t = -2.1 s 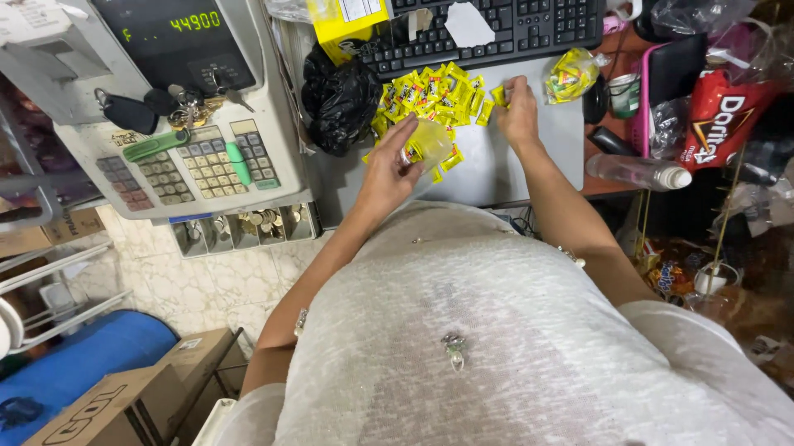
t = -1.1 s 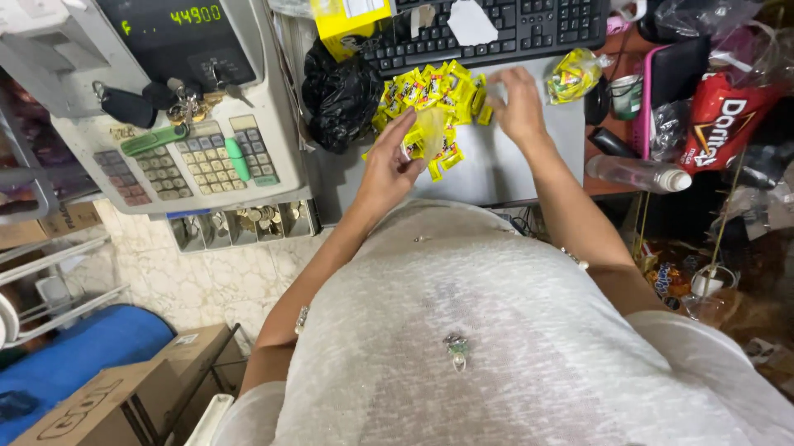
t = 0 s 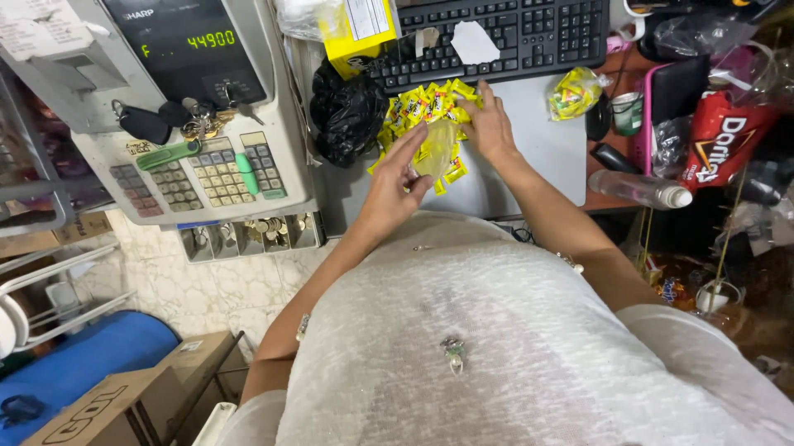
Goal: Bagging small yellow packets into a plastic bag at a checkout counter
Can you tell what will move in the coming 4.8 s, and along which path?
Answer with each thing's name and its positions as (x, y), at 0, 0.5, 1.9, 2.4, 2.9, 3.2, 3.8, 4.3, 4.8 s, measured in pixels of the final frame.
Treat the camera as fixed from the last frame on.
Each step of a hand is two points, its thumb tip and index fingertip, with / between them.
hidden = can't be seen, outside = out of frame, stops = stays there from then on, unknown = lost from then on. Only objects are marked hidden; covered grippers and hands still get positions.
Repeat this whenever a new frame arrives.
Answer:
clear plastic bag: (434, 149) (437, 146) (435, 146) (422, 141) (443, 137) (442, 134) (436, 144) stops
small yellow packets: (469, 94) (499, 101) (444, 137) hidden hidden hidden hidden hidden hidden
small yellow packets: hidden hidden hidden (460, 113) (478, 123) (455, 143) hidden hidden hidden
small yellow packets: hidden hidden hidden hidden hidden hidden (475, 112) (488, 129) (447, 145)
left hand: (427, 179)/(428, 130) (429, 172)/(430, 130) (442, 164)/(433, 116) (420, 170)/(406, 124) (435, 163)/(430, 118) (435, 168)/(434, 120) (436, 170)/(427, 120) (427, 172)/(421, 124) (433, 170)/(426, 122)
right hand: (464, 125)/(458, 99) (485, 104)/(496, 86) (440, 150)/(424, 124) (468, 126)/(458, 119) (477, 132)/(482, 117) (455, 148)/(449, 135) (470, 118)/(475, 97) (492, 134)/(493, 123) (443, 159)/(438, 142)

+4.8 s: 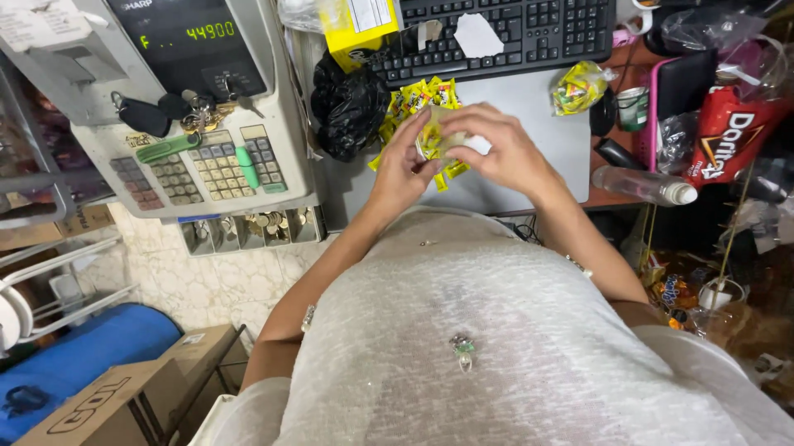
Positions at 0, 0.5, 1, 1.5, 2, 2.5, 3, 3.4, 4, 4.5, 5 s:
small yellow packets: hidden (433, 90) (477, 104) hidden hidden hidden hidden hidden hidden hidden hidden
small yellow packets: hidden hidden hidden hidden hidden hidden (469, 98) (466, 95) (480, 101) (489, 105) hidden
left hand: (435, 163)/(428, 113) (418, 165)/(406, 114) (436, 159)/(429, 111) (438, 158)/(427, 107) (423, 167)/(411, 116) (420, 163)/(407, 113) (420, 166)/(406, 116) (433, 158)/(425, 106) (417, 165)/(404, 115) (427, 162)/(420, 113) (420, 160)/(407, 111)
right hand: (444, 151)/(440, 133) (437, 110)/(436, 97) (462, 107)/(475, 99) (433, 151)/(422, 127) (482, 142)/(484, 141) (449, 105)/(445, 87) (475, 107)/(483, 95) (442, 141)/(432, 120) (473, 120)/(472, 115) (487, 112)/(488, 102) (453, 112)/(446, 93)

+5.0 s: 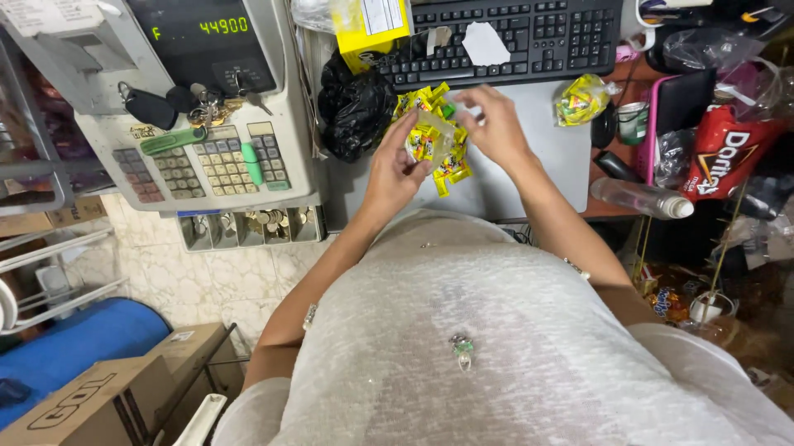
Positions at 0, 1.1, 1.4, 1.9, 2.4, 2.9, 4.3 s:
clear plastic bag: (429, 139) (433, 139) (425, 162) (381, 156) (400, 164) (445, 162) (448, 181)
left hand: (425, 163)/(415, 114) (431, 166)/(429, 117) (424, 162)/(427, 152) (402, 153)/(412, 159) (420, 182)/(418, 176) (425, 177)/(425, 190) (457, 189)/(463, 171)
right hand: (459, 117)/(453, 98) (456, 167)/(426, 158) (438, 167)/(434, 158) (409, 213)/(418, 229) (480, 174)/(457, 171) (447, 199)/(440, 198) (458, 180)/(457, 184)

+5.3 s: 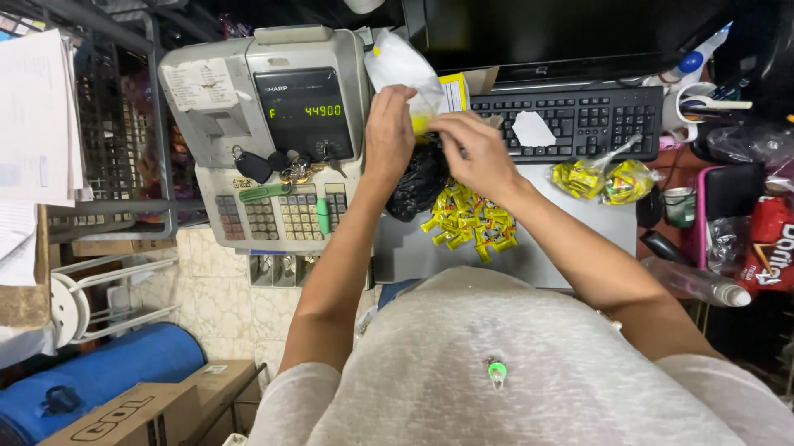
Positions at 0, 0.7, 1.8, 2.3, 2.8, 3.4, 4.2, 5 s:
clear plastic bag: hidden hidden hidden (434, 129) (441, 97) (478, 152) (475, 260) (442, 250)
bundle of white plastic bags: (403, 71) (400, 79) (413, 90) (429, 65) (412, 71) (397, 72) (397, 130) (397, 130)
left hand: (403, 104)/(416, 96) (411, 124)/(421, 103) (430, 119)/(421, 99) (409, 90)/(408, 83) (405, 97)/(398, 51) (396, 94)/(414, 80) (466, 252)/(468, 242) (417, 263)/(418, 242)
right hand: (444, 133)/(423, 127) (426, 111)/(427, 106) (424, 117)/(428, 111) (450, 153)/(457, 153) (449, 107)/(448, 94) (518, 144)/(515, 151) (511, 232)/(513, 202) (501, 205)/(511, 188)

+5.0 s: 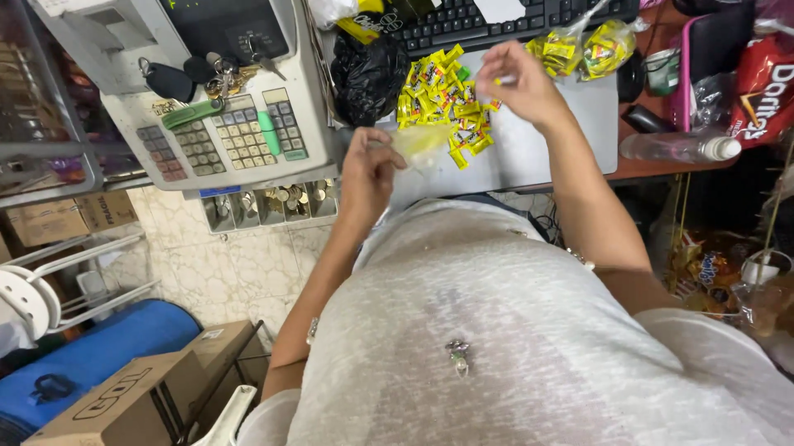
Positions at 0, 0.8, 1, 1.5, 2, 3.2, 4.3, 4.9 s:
clear plastic bag: (416, 149) (424, 144) (451, 123) (452, 115) (446, 116) (433, 109) (459, 134) (440, 117)
small yellow packets: hidden (515, 61) (493, 90) (469, 114) hidden hidden hidden hidden
left hand: (390, 169)/(387, 143) (410, 130)/(420, 118) (442, 121)/(451, 97) (451, 130)/(461, 82) (432, 144)/(438, 89) (443, 133)/(437, 79) (451, 153)/(453, 106) (433, 141)/(421, 84)
right hand: (476, 87)/(486, 64) (500, 76)/(506, 66) (489, 102)/(495, 88) (478, 131)/(465, 111) (512, 54)/(504, 28) (448, 108)/(448, 90) (488, 104)/(500, 83) (473, 107)/(465, 72)

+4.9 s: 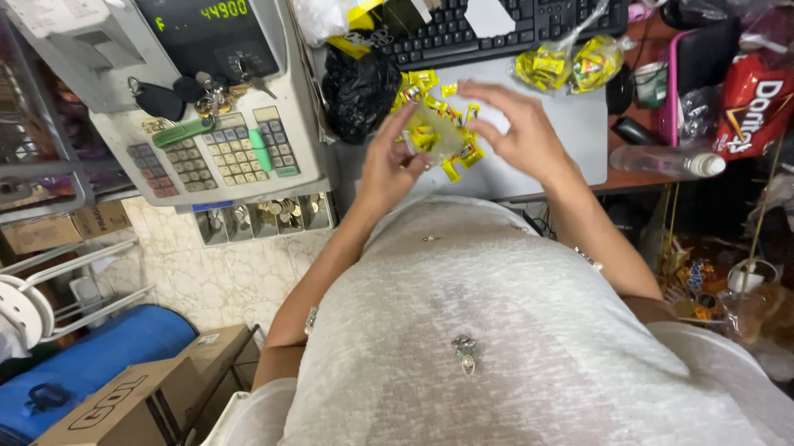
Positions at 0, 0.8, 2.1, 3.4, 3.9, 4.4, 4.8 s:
clear plastic bag: (432, 134) (428, 140) (422, 148) (427, 141) (429, 142) (408, 147) (413, 140)
small yellow packets: hidden hidden (484, 133) (491, 101) (434, 132) hidden hidden
left hand: (425, 157)/(413, 102) (417, 159)/(409, 109) (416, 167)/(407, 116) (420, 167)/(416, 119) (429, 159)/(424, 108) (402, 170)/(393, 121) (406, 161)/(399, 113)
right hand: (463, 126)/(455, 92) (498, 95)/(498, 81) (483, 144)/(487, 134) (492, 104)/(503, 92) (434, 141)/(425, 132) (435, 117)/(425, 93) (473, 107)/(470, 101)

